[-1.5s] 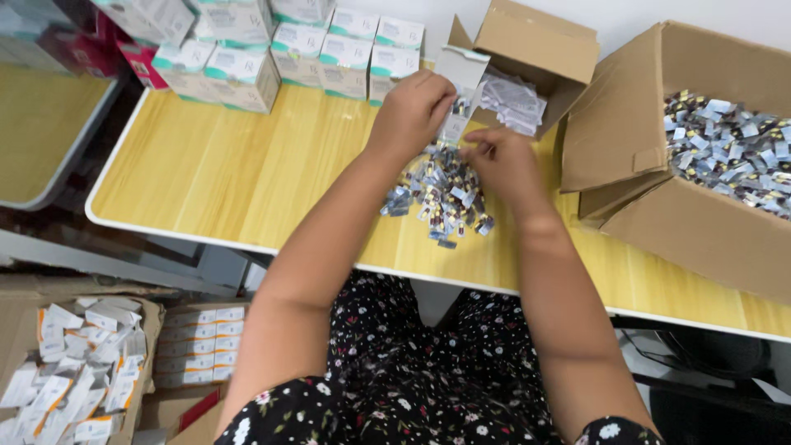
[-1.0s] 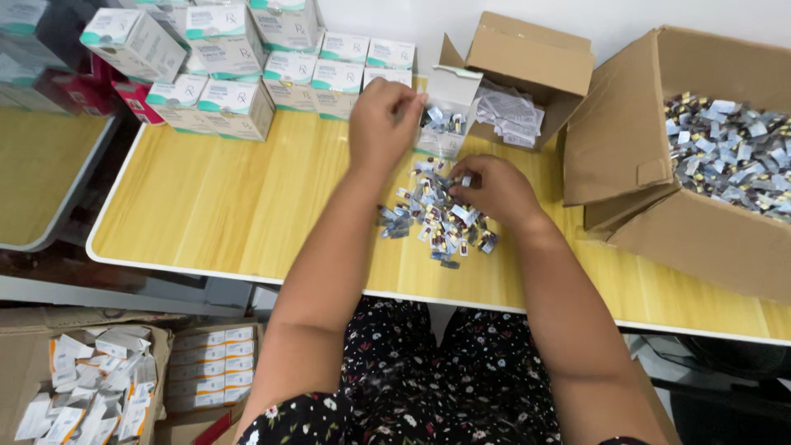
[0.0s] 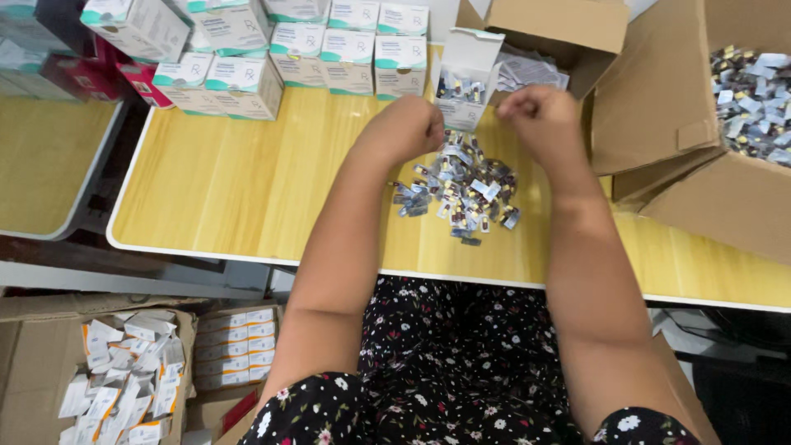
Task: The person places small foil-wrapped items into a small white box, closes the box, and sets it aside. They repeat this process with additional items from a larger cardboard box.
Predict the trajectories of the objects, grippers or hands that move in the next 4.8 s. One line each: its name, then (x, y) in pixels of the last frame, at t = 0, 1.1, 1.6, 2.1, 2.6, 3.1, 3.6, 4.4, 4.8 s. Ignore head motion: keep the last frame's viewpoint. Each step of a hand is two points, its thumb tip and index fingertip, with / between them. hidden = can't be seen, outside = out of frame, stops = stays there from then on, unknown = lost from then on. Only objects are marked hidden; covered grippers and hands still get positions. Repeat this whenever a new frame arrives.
left hand: (437, 143)/(437, 140) (454, 117)/(459, 102) (439, 98)/(446, 65) (448, 113)/(442, 72) (435, 163)/(437, 147) (430, 164)/(432, 154) (452, 94)/(449, 76) (443, 156)/(449, 151) (463, 88)/(473, 67)
right hand: (498, 115)/(501, 112) (481, 165)/(481, 157) (499, 91)/(507, 74) (468, 148)/(462, 133) (478, 158)/(473, 150) (467, 166)/(469, 156) (471, 165)/(469, 157) (492, 160)/(480, 153) (485, 155)/(478, 149)

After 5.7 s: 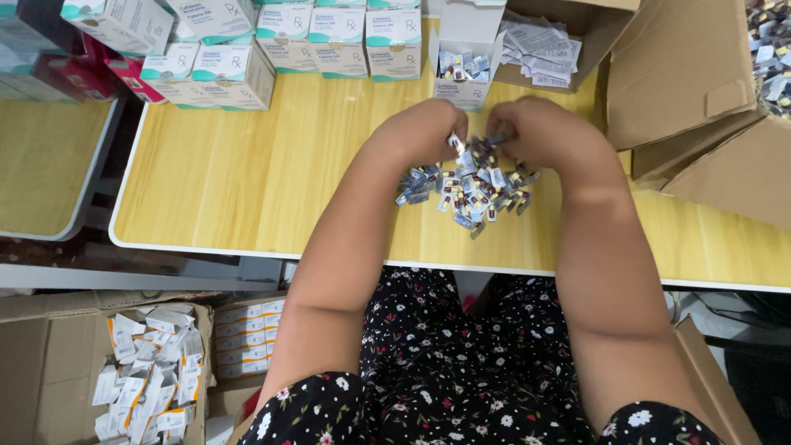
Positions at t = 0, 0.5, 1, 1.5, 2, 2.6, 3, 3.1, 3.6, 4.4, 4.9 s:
foil-wrapped capsule: (455, 142) (472, 70) hidden hidden hidden hidden hidden hidden hidden hidden hidden
foil-wrapped capsule: hidden hidden hidden hidden hidden hidden (445, 122) (444, 75) hidden hidden hidden
left hand: (447, 158)/(457, 139) (466, 87)/(468, 66) (429, 131)/(430, 111) (430, 154)/(426, 138) (446, 77)/(442, 54) (438, 150)/(447, 128) (441, 126)/(443, 111) (447, 96)/(448, 74) (413, 145)/(425, 123) (455, 57)/(456, 26) (445, 165)/(455, 139)
right hand: (501, 155)/(492, 136) (477, 145)/(471, 125) (474, 118)/(473, 114) (492, 130)/(479, 116) (480, 145)/(476, 135) (476, 122)/(470, 106) (464, 149)/(469, 138) (468, 149)/(472, 139) (477, 105)/(479, 82) (462, 107)/(460, 99) (489, 137)/(476, 121)

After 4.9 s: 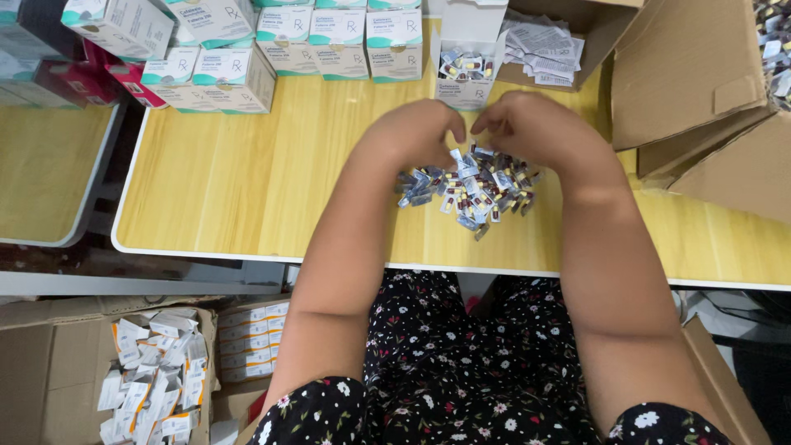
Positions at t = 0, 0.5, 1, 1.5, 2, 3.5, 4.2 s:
left hand: (446, 166)/(456, 140) (463, 77)/(465, 65) (417, 164)/(416, 141) (428, 162)/(429, 151) (444, 69)/(435, 56) (433, 149)/(454, 129) (455, 71)/(456, 50)
right hand: (491, 138)/(477, 122) (480, 155)/(480, 139) (481, 100)/(484, 92) (481, 151)/(475, 138) (484, 109)/(480, 99) (500, 113)/(497, 102) (474, 168)/(467, 152)

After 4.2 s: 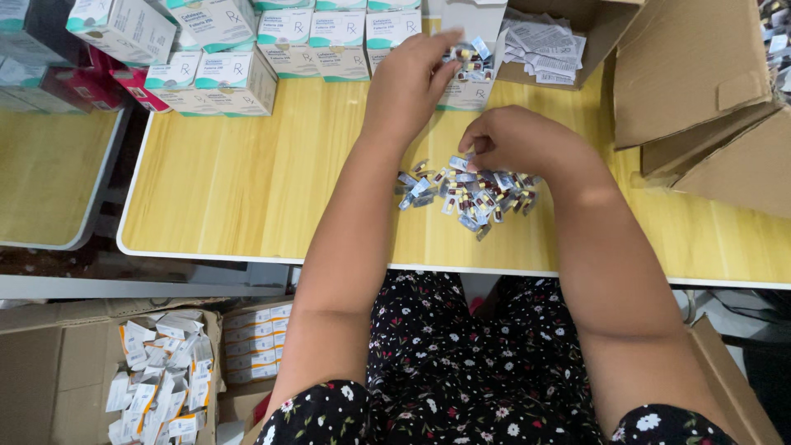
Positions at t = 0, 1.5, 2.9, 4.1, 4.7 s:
bunch of foil-wrapped capsules: (475, 192) (475, 192) (475, 192) (472, 156) (463, 171)
left hand: (455, 69)/(456, 48) (451, 132)/(443, 125) (455, 103)/(446, 65) (466, 192)/(456, 155) (464, 149)/(460, 132)
right hand: (474, 167)/(467, 150) (499, 87)/(504, 72) (520, 137)/(515, 137) (487, 170)/(486, 137) (480, 148)/(487, 138)

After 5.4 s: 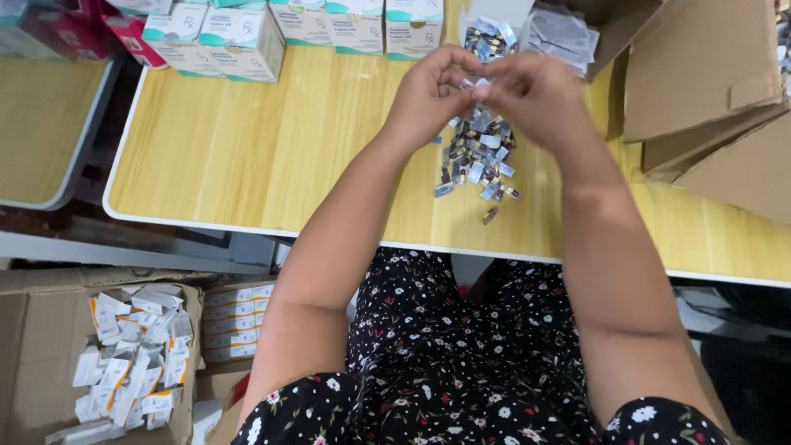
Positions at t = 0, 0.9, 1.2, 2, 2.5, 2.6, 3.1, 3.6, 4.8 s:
foil-wrapped capsule: (478, 85) (499, 44) hidden hidden hidden hidden hidden hidden hidden
foil-wrapped capsule: (436, 140) (436, 140) (436, 140) (436, 140) (437, 128) (441, 121) hidden hidden hidden
left hand: (481, 95)/(477, 68) (467, 84)/(457, 51) (440, 118)/(443, 104) (435, 114)/(433, 98) (424, 140)/(420, 130) (431, 117)/(424, 112) (444, 60)/(448, 41) (429, 132)/(432, 125) (455, 124)/(461, 117)
right hand: (487, 81)/(496, 75) (495, 58)/(503, 22) (493, 112)/(482, 93) (501, 66)/(502, 51) (472, 135)/(474, 120) (474, 136)/(475, 121) (499, 51)/(510, 32) (488, 124)/(485, 113) (485, 117)/(490, 107)

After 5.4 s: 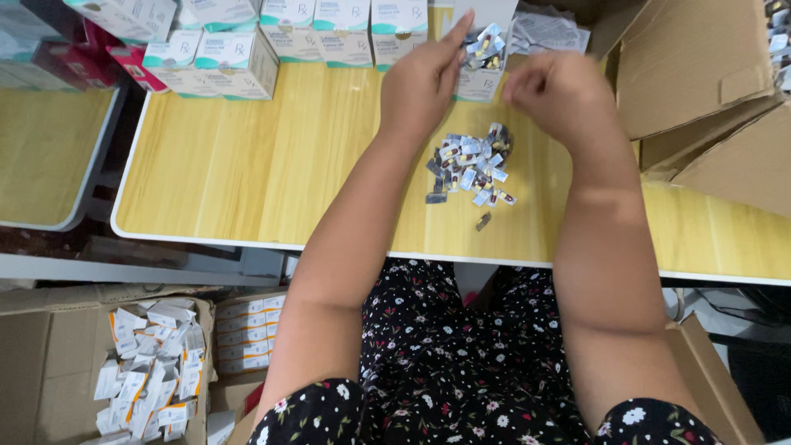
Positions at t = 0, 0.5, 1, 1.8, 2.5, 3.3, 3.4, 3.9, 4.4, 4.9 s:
left hand: (462, 55)/(472, 23) (449, 140)/(458, 127) (462, 86)/(464, 79) (439, 87)/(444, 77) (478, 54)/(478, 39) (463, 90)/(449, 38) (464, 92)/(451, 41) (437, 97)/(439, 77) (442, 170)/(445, 153) (437, 166)/(441, 154)
right hand: (519, 91)/(512, 79) (498, 133)/(491, 124) (517, 56)/(529, 43) (510, 72)/(516, 62) (490, 152)/(486, 142) (489, 93)/(491, 65) (489, 97)/(489, 61) (475, 143)/(472, 127) (499, 88)/(504, 74) (486, 130)/(478, 124)

